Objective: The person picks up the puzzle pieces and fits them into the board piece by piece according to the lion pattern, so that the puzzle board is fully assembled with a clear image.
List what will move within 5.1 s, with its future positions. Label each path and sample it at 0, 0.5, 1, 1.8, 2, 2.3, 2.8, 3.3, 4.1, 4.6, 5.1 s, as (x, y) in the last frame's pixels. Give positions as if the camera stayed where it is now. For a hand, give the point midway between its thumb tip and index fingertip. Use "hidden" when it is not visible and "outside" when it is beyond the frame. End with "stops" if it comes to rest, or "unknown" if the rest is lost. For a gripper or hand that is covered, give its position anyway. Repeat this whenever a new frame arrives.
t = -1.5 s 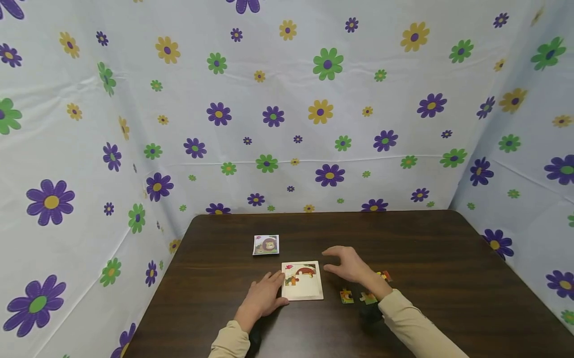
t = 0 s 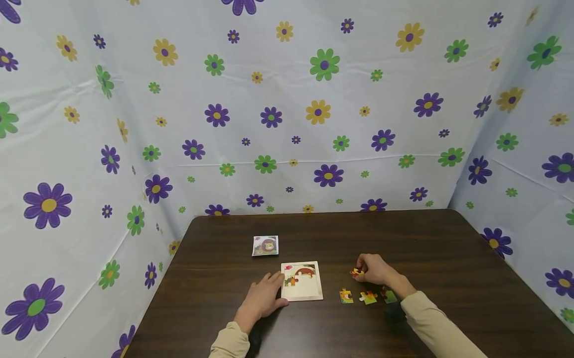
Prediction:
red and orange puzzle piece with lion mane: (357, 273) (357, 271) (357, 267) (340, 263) (333, 264) (319, 269) (302, 280) stops
right hand: (358, 278) (359, 274) (358, 267) (340, 263) (332, 264) (319, 269) (303, 280) stops

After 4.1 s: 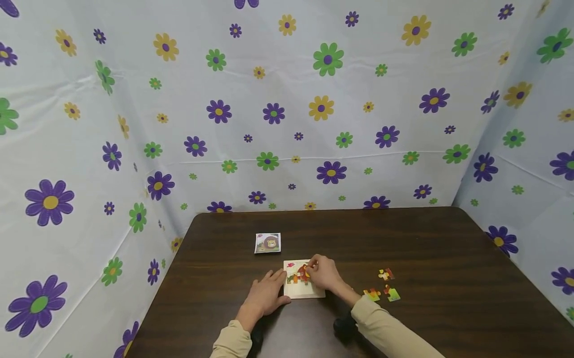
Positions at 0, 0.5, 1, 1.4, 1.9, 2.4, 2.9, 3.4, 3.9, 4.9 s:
right hand: (307, 272) (306, 277) (306, 276) (303, 279) (300, 281) (299, 282) (300, 281) (300, 281) (312, 265) (388, 276)

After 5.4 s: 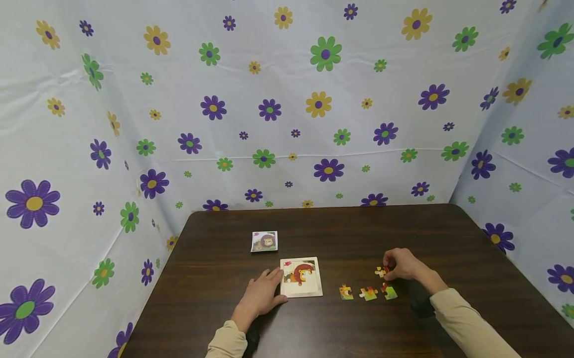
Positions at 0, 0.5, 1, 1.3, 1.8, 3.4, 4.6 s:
yellow and brown puzzle piece with lion face: (382, 271) (379, 270) (367, 256) (355, 254) (334, 259) (311, 273) (310, 275)
right hand: (388, 276) (385, 274) (371, 259) (359, 256) (338, 261) (312, 277) (307, 282)

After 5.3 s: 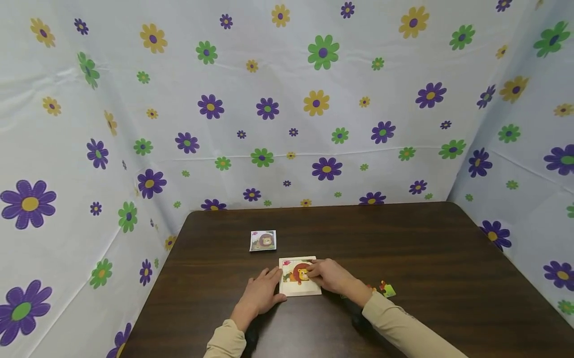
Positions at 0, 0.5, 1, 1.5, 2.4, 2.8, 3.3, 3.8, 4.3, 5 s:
orange and green corner puzzle piece: (344, 291) (344, 291) (344, 291) (344, 290) (339, 272) (330, 266) (317, 274) (301, 284) (292, 285) (289, 286)
right hand: (308, 279) (309, 277) (336, 282) (344, 294) (337, 274) (327, 266) (314, 275) (301, 284) (294, 286) (290, 284)

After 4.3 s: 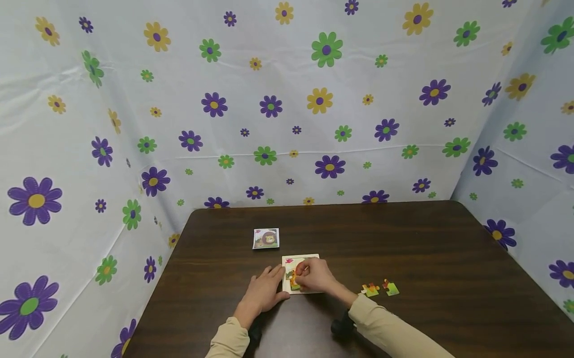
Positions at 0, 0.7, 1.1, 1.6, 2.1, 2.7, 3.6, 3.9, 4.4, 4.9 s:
right hand: (297, 283) (293, 282) (288, 291) (288, 291) (289, 291) (289, 290) (289, 289) (290, 288) (298, 285) (340, 279)

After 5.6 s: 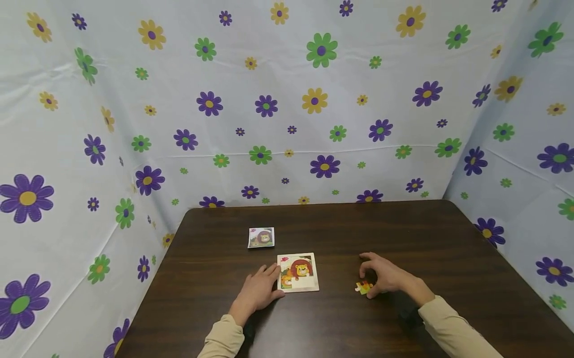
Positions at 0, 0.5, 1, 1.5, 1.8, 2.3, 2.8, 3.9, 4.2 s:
green, yellow and red edge puzzle piece: (364, 287) (364, 286) (358, 280) (347, 270) (338, 267) (323, 266) (306, 275) (297, 281) (297, 281)
right hand: (366, 291) (366, 288) (362, 280) (351, 271) (343, 267) (325, 267) (307, 274) (299, 282) (298, 283)

